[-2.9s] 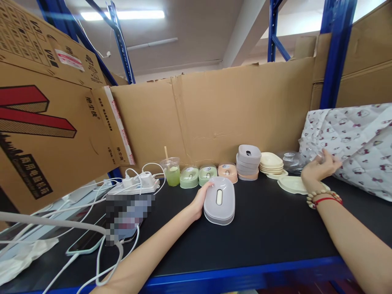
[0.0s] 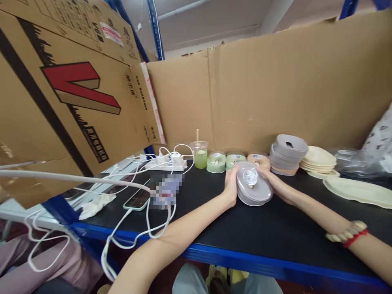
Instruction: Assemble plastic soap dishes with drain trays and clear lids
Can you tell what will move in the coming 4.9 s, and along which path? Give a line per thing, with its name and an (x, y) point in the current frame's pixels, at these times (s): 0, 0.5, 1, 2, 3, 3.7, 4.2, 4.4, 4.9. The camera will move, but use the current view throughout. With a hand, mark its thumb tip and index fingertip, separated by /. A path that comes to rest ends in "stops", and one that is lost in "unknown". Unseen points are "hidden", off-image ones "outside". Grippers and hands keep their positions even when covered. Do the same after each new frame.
gray soap dish with cream drain tray: (253, 185) (251, 184) (246, 181) (247, 178) (246, 167) (243, 165) (243, 155) (250, 153) (260, 155)
clear plastic lid with sticker: (252, 180) (251, 179) (248, 177) (247, 172) (247, 161) (244, 161) (244, 152) (249, 150) (260, 151)
left hand: (237, 167)/(239, 167) (239, 167)/(239, 170) (238, 165)/(236, 169) (232, 153)/(243, 158) (229, 160)/(247, 162) (236, 155)/(246, 156) (236, 152)/(239, 152) (237, 152)/(240, 155) (252, 188)/(258, 178)
right hand: (252, 167)/(245, 167) (254, 168)/(247, 169) (243, 165)/(235, 167) (250, 156)/(244, 158) (239, 176)/(242, 152) (237, 180)/(237, 154) (242, 162)/(238, 160) (255, 151)/(259, 146) (259, 159)/(269, 149)

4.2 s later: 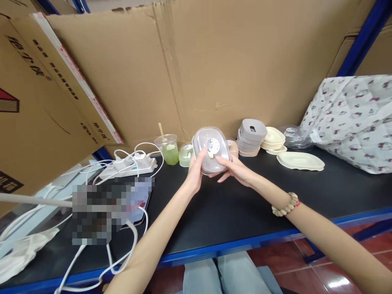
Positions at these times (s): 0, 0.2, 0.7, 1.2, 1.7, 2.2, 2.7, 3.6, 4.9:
gray soap dish with cream drain tray: (211, 152) (218, 148) (228, 146) (229, 141) stops
clear plastic lid with sticker: (212, 148) (217, 144) (228, 141) (228, 138) stops
gray slotted soap dish: (254, 129) (254, 129) (254, 129) (253, 128) (255, 121) (198, 157) (210, 159) stops
cream drain tray: (274, 136) (274, 136) (274, 136) (274, 136) (274, 136) (274, 136) (272, 135) (284, 114) (210, 159)
left hand: (205, 147)/(208, 146) (206, 147)/(210, 147) (224, 178)/(228, 166) (226, 179)/(231, 170) (225, 170)/(224, 164) (199, 159)/(198, 152) (207, 161)/(209, 154) (205, 149)/(210, 147) (207, 153)/(204, 150)
right hand: (211, 159)/(208, 153) (223, 144)/(227, 136) (228, 149)/(236, 136) (242, 140)/(245, 135) (252, 135)/(247, 133) (236, 144)/(232, 150) (264, 146)/(268, 141) (287, 130)/(282, 127) (213, 161)/(215, 148)

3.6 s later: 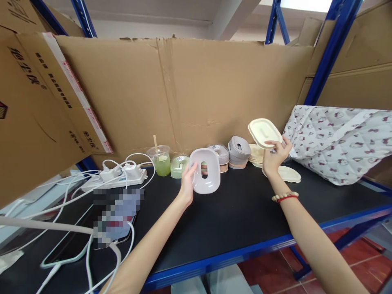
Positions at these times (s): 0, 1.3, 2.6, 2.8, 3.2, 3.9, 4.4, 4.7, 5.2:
gray slotted soap dish: (204, 171) (202, 172) (212, 186) (211, 184) (210, 172) (207, 172) (206, 172) (206, 171) (206, 175)
cream drain tray: (265, 133) (202, 171) (209, 184) (208, 183) (207, 171) (204, 167) (204, 168) hidden hidden
clear plastic lid with sticker: (278, 150) (278, 150) (275, 148) (280, 146) (240, 137) (208, 170) stops
left hand: (197, 162)/(201, 160) (198, 166)/(196, 163) (202, 175)/(208, 176) (199, 172)/(207, 175) (195, 166)/(203, 165) (204, 168)/(199, 163) (207, 169)/(199, 161) (205, 165)/(200, 163) (202, 162)/(200, 163)
right hand: (267, 147)/(264, 144) (204, 174)/(206, 161) (266, 150)/(273, 146) (271, 146)/(281, 143) (240, 147)/(247, 138) (209, 172)/(210, 161) (208, 178)/(208, 165) (210, 170)/(206, 166) (206, 171)/(203, 173)

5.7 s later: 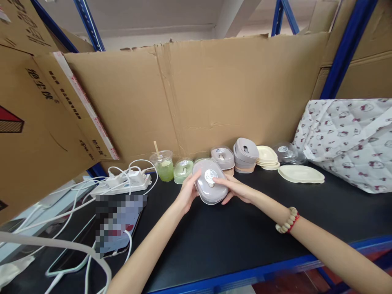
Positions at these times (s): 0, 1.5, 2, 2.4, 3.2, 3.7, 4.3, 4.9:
gray slotted soap dish: (211, 182) (213, 190) (208, 177) (213, 179) (199, 166) (205, 161) stops
clear plastic lid with sticker: (211, 178) (215, 192) (208, 175) (213, 173) (199, 161) (204, 157) stops
gray slotted soap dish: (246, 149) (246, 149) (246, 149) (246, 149) (246, 149) (247, 148) (246, 149) (199, 173)
left hand: (202, 169)/(205, 170) (212, 180)/(203, 166) (192, 162)/(193, 165) (196, 166)/(201, 169) (199, 174)/(195, 171) (198, 175)/(200, 171) (207, 178)/(209, 179) (198, 170)/(200, 168)
right hand: (209, 179)/(208, 177) (209, 189)/(209, 172) (212, 175)/(212, 167) (223, 166)/(215, 165) (210, 190)/(207, 167) (242, 157)/(234, 151) (244, 158)/(244, 154) (218, 184)/(216, 181)

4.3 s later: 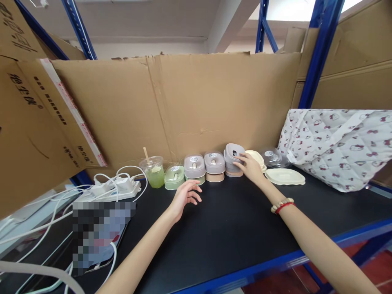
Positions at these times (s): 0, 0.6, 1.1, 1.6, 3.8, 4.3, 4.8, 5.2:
gray slotted soap dish: (235, 154) (189, 177) (194, 180) (192, 182) (212, 210) stops
cream drain tray: (257, 158) (257, 158) (252, 157) (252, 158) (212, 206) stops
left hand: (195, 183)/(198, 184) (187, 175)/(189, 173) (182, 177)/(194, 177) (181, 175)/(195, 179) (204, 192)/(209, 194) stops
right hand: (233, 162)/(232, 159) (206, 189)/(204, 185) (248, 166)/(247, 162) (244, 161)/(251, 166) (272, 156)/(280, 153) unknown

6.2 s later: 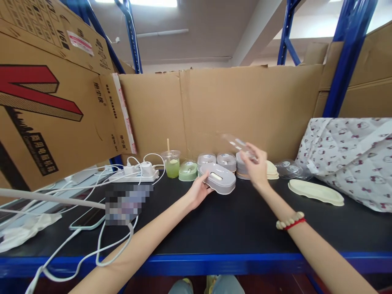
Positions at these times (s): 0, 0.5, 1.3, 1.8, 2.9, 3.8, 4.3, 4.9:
gray slotted soap dish: (217, 178) (208, 173) (218, 184) (217, 181) (195, 152) (186, 162) (186, 167) (188, 164)
clear plastic lid with sticker: (238, 145) (208, 168) (218, 183) (218, 182) (195, 148) (186, 158) (186, 163) (187, 160)
left hand: (207, 171)/(213, 169) (199, 165)/(204, 164) (218, 180)/(213, 166) (220, 183)/(213, 174) (198, 159)/(193, 156) (177, 157)/(181, 162) (174, 159)/(178, 165) (183, 167)/(178, 163)
right hand: (241, 153)/(245, 145) (210, 180)/(213, 166) (214, 176)/(218, 164) (214, 174)/(216, 163) (220, 171)/(220, 158) (224, 169)/(221, 164) (224, 170)/(220, 167) (223, 171)/(220, 168)

